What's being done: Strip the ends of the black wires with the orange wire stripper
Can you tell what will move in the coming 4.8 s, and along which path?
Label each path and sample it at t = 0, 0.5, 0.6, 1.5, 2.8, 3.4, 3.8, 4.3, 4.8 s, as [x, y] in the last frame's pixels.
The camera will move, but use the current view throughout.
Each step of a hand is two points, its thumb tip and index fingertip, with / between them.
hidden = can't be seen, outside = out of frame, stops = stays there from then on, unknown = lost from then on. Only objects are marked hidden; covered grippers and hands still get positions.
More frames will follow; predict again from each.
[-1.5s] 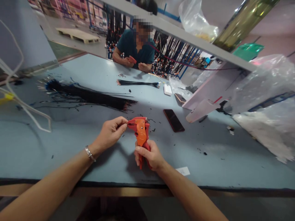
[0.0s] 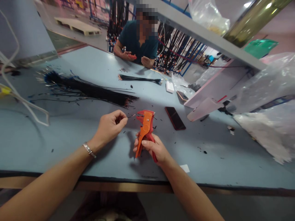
orange wire stripper: [146, 130] [147, 128] [146, 128] [142, 128] [141, 126] [141, 125] [159, 125] [143, 132] [147, 130]
short black wire: [129, 117] [134, 124] [134, 125] [135, 127] [135, 123] [134, 123] [128, 119] [125, 117] [128, 116]
left hand: [127, 119]/[126, 122] [132, 126]/[130, 129] [132, 126]/[130, 130] [134, 128]/[131, 133] [137, 124]/[134, 130] [136, 123]/[131, 128] [128, 119]/[127, 122] [125, 117]/[125, 118] [125, 116]/[126, 116]
right hand: [142, 142]/[138, 136] [140, 142]/[139, 134] [139, 143]/[138, 135] [135, 143]/[136, 140] [135, 138]/[137, 139] [134, 133]/[138, 136] [158, 129]/[153, 126] [144, 133]/[137, 136] [147, 138]/[139, 136]

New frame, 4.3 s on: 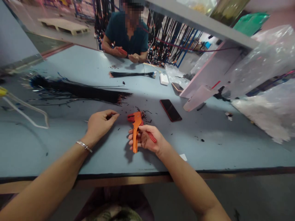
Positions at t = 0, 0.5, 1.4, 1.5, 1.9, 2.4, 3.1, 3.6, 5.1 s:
short black wire: [118, 115] [121, 113] [124, 115] stops
left hand: [118, 115]/[118, 116] [118, 114]/[119, 114] [122, 115]/[123, 119] [123, 116]/[123, 119] [123, 116]/[123, 120] [123, 117]/[123, 120] [123, 117]/[124, 120] stops
right hand: [138, 129]/[132, 132] [141, 133]/[133, 132] [141, 142]/[130, 138] [141, 142]/[130, 138] [136, 145]/[130, 140] [136, 144]/[133, 142] [134, 145]/[133, 144] [132, 146]/[131, 145] [131, 142]/[135, 147]

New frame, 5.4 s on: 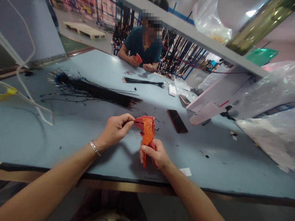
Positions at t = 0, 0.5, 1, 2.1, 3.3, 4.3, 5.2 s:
orange wire stripper: [148, 136] [148, 135] [150, 134] [149, 132] [146, 130] [143, 130] [157, 127]
short black wire: [135, 121] [134, 121] [136, 120] [134, 119] [139, 128] [138, 127] [132, 120]
left hand: [133, 122]/[133, 124] [134, 121]/[133, 124] [134, 121]/[133, 125] [133, 120]/[131, 123] [137, 129]/[135, 134] [138, 129]/[137, 133] [131, 121]/[130, 123]
right hand: [141, 147]/[143, 154] [140, 145]/[144, 151] [142, 143]/[145, 148] [146, 143]/[141, 138] [139, 142]/[139, 140] [137, 140]/[140, 143] [156, 133]/[150, 131]

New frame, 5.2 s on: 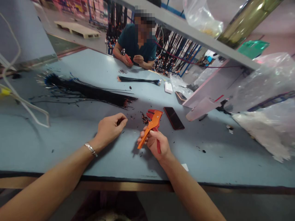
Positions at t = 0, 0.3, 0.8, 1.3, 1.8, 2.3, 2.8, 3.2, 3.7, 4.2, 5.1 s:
orange wire stripper: [153, 125] [153, 128] [158, 129] [142, 135] [145, 132] [144, 133] [143, 135] [143, 135] [146, 133] stops
left hand: [126, 120]/[125, 122] [124, 118]/[124, 119] [126, 120]/[126, 121] [125, 118]/[128, 119] [125, 117]/[128, 117] [126, 119]/[130, 120] stops
right hand: [151, 131]/[146, 129] [153, 132]/[147, 130] [156, 130]/[152, 127] [142, 146]/[135, 144] [147, 143]/[138, 140] [145, 147]/[136, 142] [143, 150]/[135, 144] [142, 150]/[135, 146] [144, 149]/[136, 143] [144, 149]/[136, 144] [142, 148]/[137, 143]

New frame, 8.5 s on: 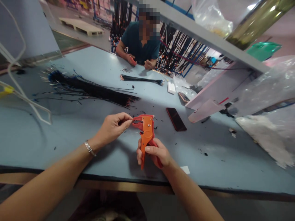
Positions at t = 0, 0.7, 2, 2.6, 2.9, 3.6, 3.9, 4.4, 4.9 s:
orange wire stripper: [147, 135] [147, 136] [148, 136] [147, 136] [147, 136] [148, 134] [157, 127] [149, 132] [148, 134]
right hand: [145, 149]/[140, 147] [144, 149]/[140, 148] [143, 147]/[141, 149] [141, 147]/[142, 153] [140, 146]/[143, 153] [143, 143]/[144, 148] [155, 134]/[151, 133] [147, 146]/[140, 141] [146, 149]/[139, 144]

